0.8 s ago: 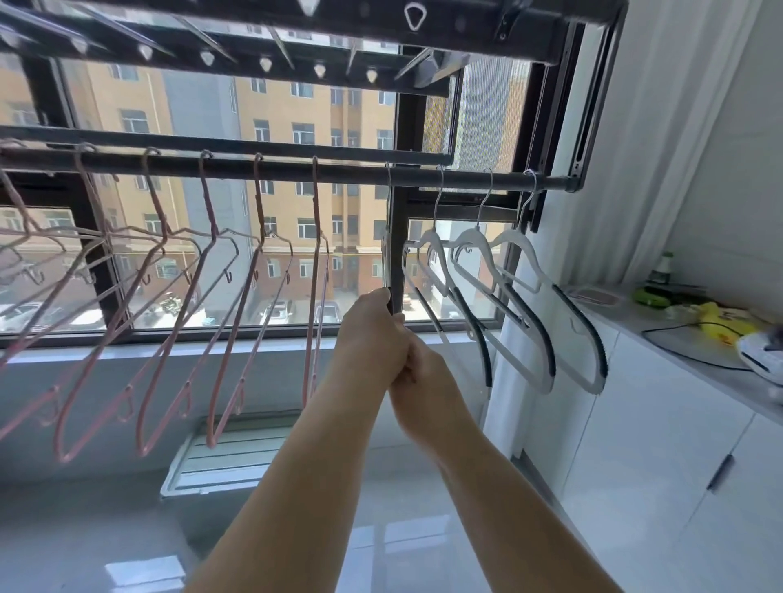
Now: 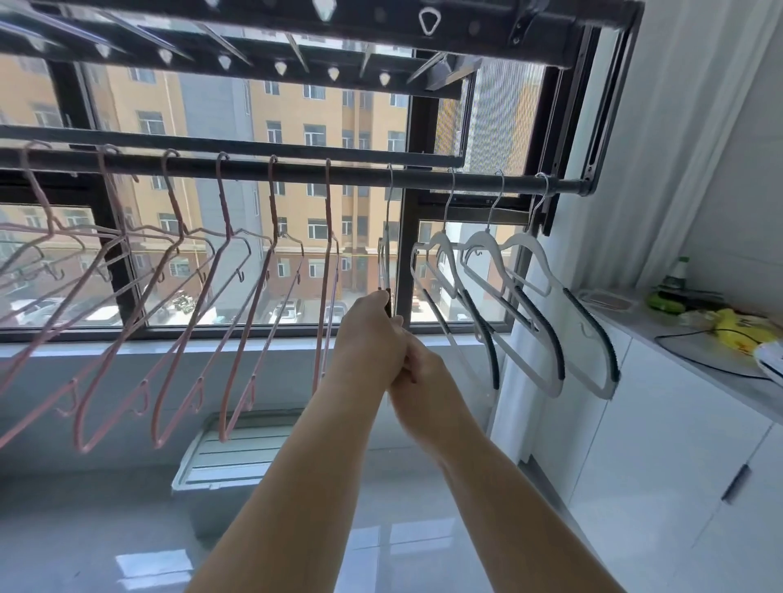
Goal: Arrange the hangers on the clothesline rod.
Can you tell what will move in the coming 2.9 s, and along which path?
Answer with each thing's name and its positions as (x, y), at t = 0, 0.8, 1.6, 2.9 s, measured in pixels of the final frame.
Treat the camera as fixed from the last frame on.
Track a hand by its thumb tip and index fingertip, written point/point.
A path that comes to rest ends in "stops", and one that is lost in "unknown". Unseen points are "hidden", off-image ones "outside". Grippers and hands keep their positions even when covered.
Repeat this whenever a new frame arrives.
white hanger with black shoulder grips: (387, 279) (398, 296) stops
left hand: (388, 311)/(388, 289) (503, 323)/(448, 279) (491, 325)/(450, 283) (466, 384)/(491, 369)
right hand: (393, 366)/(365, 345) (527, 325)/(524, 301) (527, 300)/(536, 270) (463, 319)/(452, 287)

